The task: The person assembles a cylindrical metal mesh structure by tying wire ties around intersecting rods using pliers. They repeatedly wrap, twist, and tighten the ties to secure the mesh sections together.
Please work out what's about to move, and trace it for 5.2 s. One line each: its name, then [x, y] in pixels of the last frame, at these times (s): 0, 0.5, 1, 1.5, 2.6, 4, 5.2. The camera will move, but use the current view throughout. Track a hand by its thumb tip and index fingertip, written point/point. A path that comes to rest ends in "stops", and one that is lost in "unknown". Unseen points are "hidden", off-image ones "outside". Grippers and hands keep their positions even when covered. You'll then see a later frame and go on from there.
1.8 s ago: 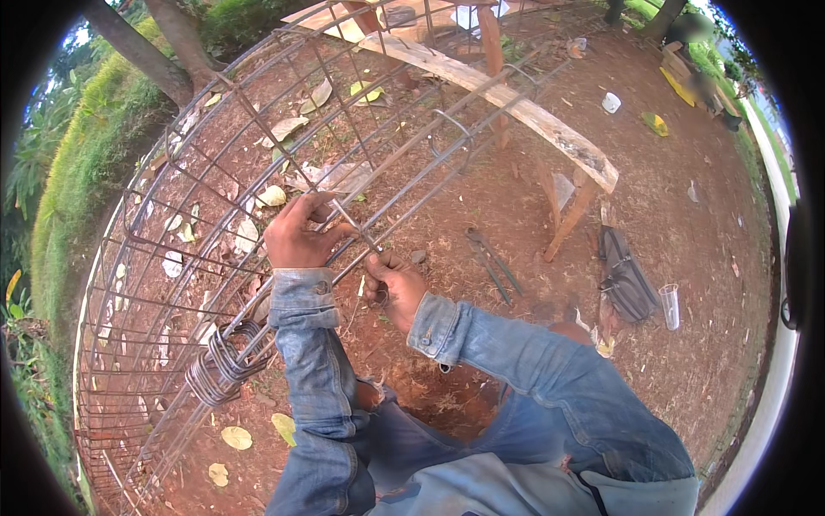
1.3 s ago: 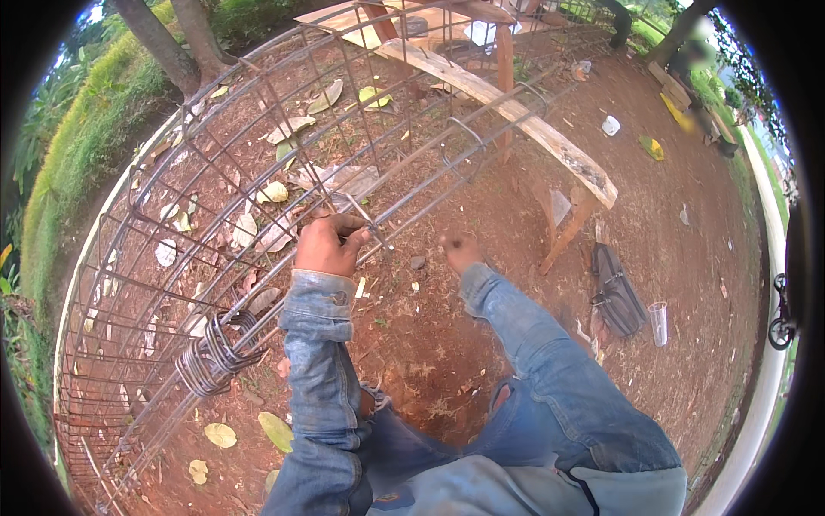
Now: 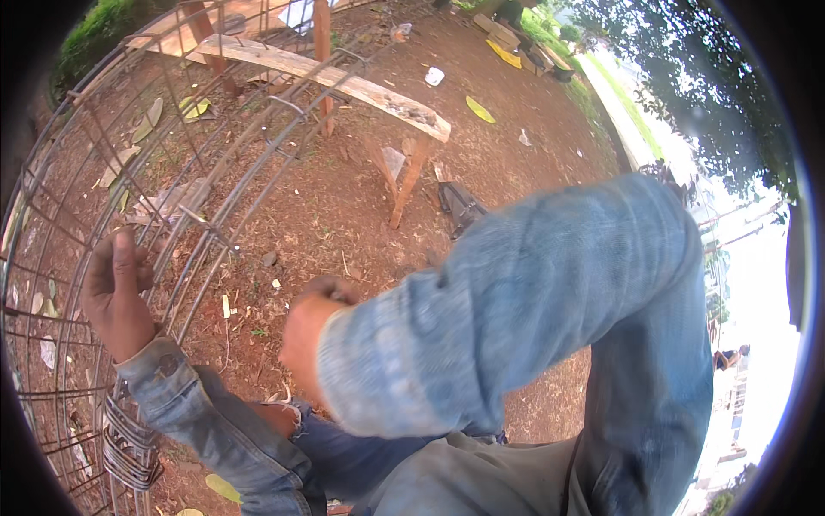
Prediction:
green-handled pliers: hidden hidden hidden hidden [264, 341] [286, 146] [275, 183]
left hand: [106, 241]/[111, 236] [100, 235]/[101, 229] [100, 237]/[104, 227] [106, 236]/[108, 226] [134, 232]/[136, 231] [219, 244]/[196, 233] [231, 252]/[203, 239]
right hand: [344, 362]/[354, 346] [315, 413]/[320, 397] [308, 426]/[310, 410] [300, 428]/[302, 409] [323, 335]/[331, 324] [391, 119]/[341, 94] [380, 162]/[326, 127]

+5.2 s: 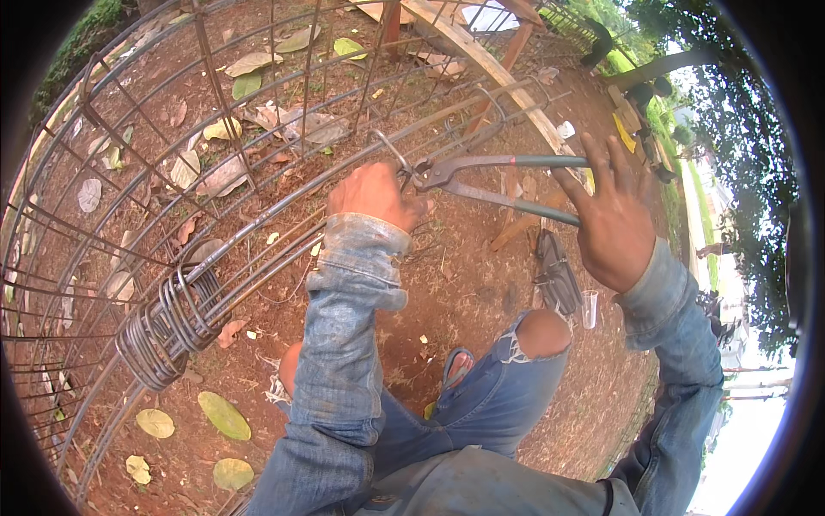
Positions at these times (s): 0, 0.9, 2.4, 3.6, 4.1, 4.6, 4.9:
green-handled pliers: [494, 178] [490, 170] [482, 169] [487, 198] [481, 197] [494, 230] [473, 209]
left hand: [419, 208]/[389, 180] [417, 206]/[389, 182] [394, 199]/[373, 175] [403, 200]/[389, 173] [387, 173]/[382, 146] [473, 235]/[457, 230] [411, 286]/[401, 285]
right hand: [589, 215]/[567, 167] [598, 195]/[562, 151] [541, 176]/[543, 161] [538, 226]/[546, 219] [532, 229]/[546, 222] [509, 256]/[517, 267] [515, 243]/[521, 251]

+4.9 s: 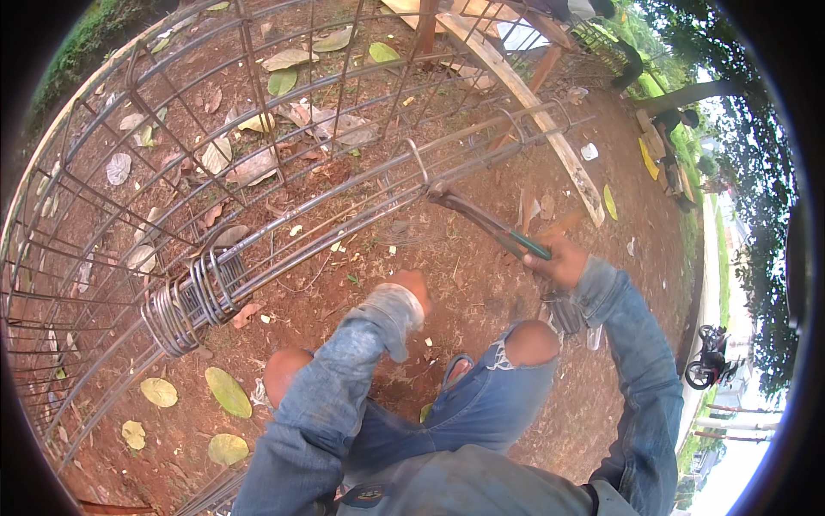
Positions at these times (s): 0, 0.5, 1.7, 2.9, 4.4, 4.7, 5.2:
green-handled pliers: [490, 226] [499, 217] [488, 246] [492, 245] [502, 239] [499, 233] [496, 241]
left hand: [425, 291]/[416, 289] [441, 196]/[394, 141] [435, 182]/[401, 145] [437, 187]/[405, 144] [448, 193]/[402, 146] [443, 197]/[402, 140] [402, 213]/[400, 199]
right hand: [524, 262]/[530, 270] [539, 249]/[538, 247] [523, 314]/[539, 259] [527, 302]/[529, 317] [545, 285]/[543, 261] [537, 279]/[538, 296] [540, 271]/[535, 296]

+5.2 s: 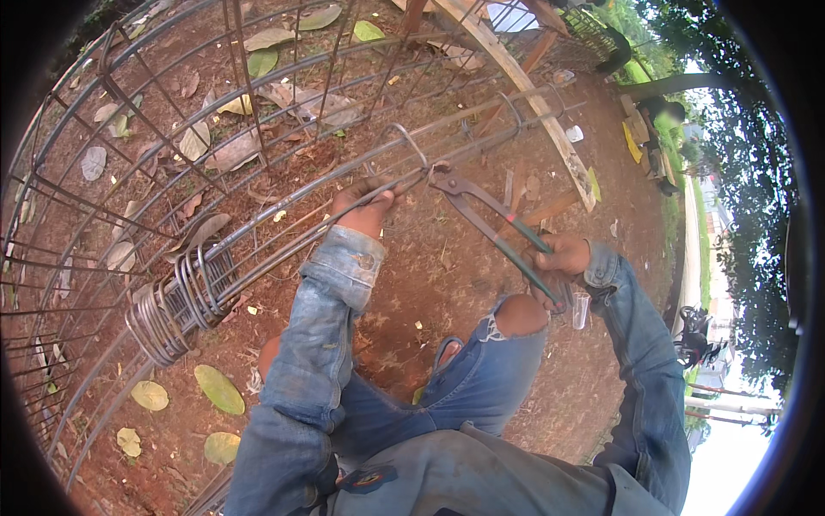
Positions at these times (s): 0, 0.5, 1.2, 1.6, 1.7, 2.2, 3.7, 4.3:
green-handled pliers: [494, 224] [497, 256] [483, 266] [490, 236] [494, 240] [493, 210] [455, 282] [455, 282]
left hand: [393, 196]/[389, 180] [497, 197]/[487, 207] [485, 211]/[489, 221] [497, 202]/[492, 216] [486, 200]/[489, 210] [511, 233]/[480, 195] [367, 259]/[365, 253] [366, 233]/[368, 225]
right hand: [539, 256]/[532, 280] [511, 273]/[495, 294] [495, 333]/[482, 342] [504, 300]/[499, 268] [506, 301]/[497, 285] [505, 277]/[497, 250] [396, 200]/[448, 124] [397, 185]/[446, 113]

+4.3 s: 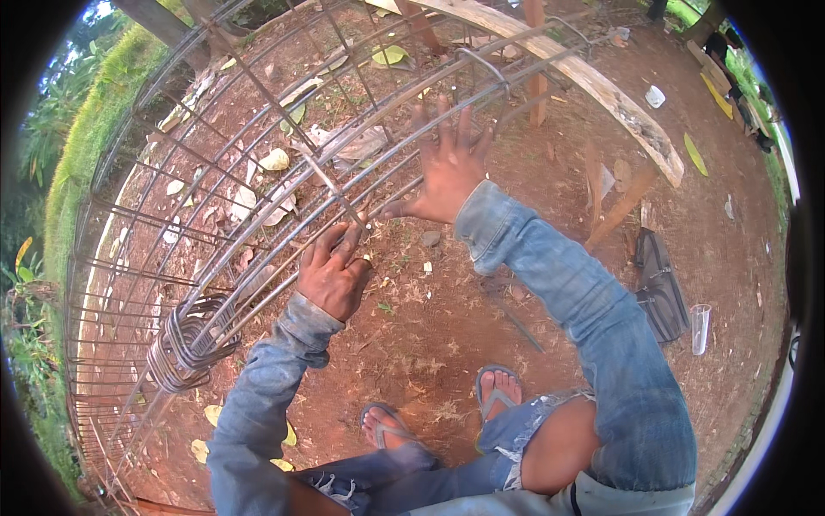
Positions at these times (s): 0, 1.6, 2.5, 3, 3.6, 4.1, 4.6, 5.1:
left hand: [364, 276]/[363, 267] [380, 273]/[376, 261] [379, 266]/[372, 262] [385, 265]/[375, 266] [383, 279]/[387, 279] [364, 272]/[374, 272] [331, 272]/[342, 267] [354, 283]/[357, 285]
right hand: [391, 214]/[420, 108] [361, 191]/[397, 54] [381, 218]/[422, 109] [383, 210]/[419, 113] [412, 324]/[392, 285] [413, 285]/[401, 293] [392, 275]/[392, 286] [391, 313]/[371, 293]

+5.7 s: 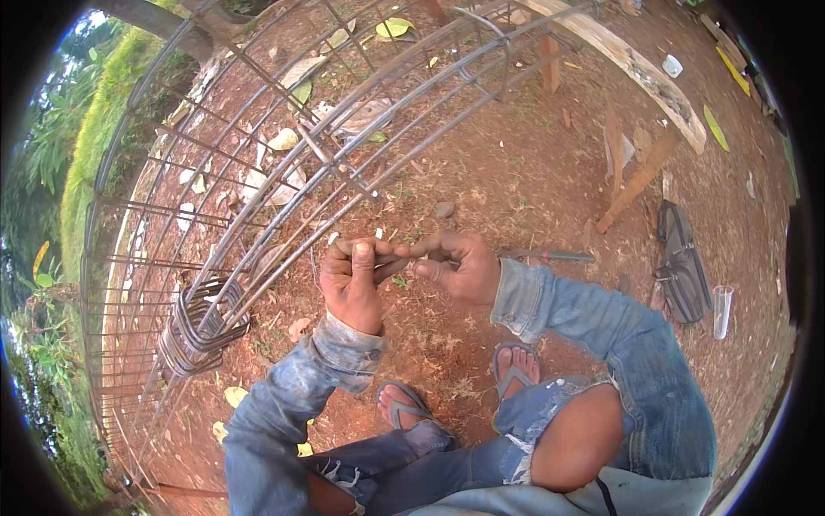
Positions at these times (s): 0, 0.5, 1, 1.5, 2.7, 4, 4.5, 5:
thin tie wire: [410, 259] [424, 248] [426, 204] [414, 197] hidden [380, 195] stops
left hand: [362, 241]/[372, 247] [396, 253]/[379, 251] [384, 211]/[354, 188] [389, 201]/[368, 182] [394, 201]/[388, 193] [367, 209]/[365, 179] [365, 206]/[361, 181] [361, 200]/[360, 182]
right hand: [418, 274]/[411, 261] [447, 259]/[440, 257] [446, 222]/[438, 232] [437, 219]/[431, 228] [468, 199]/[458, 203] [385, 195]/[379, 187] [376, 197]/[375, 191] [376, 196]/[374, 188]

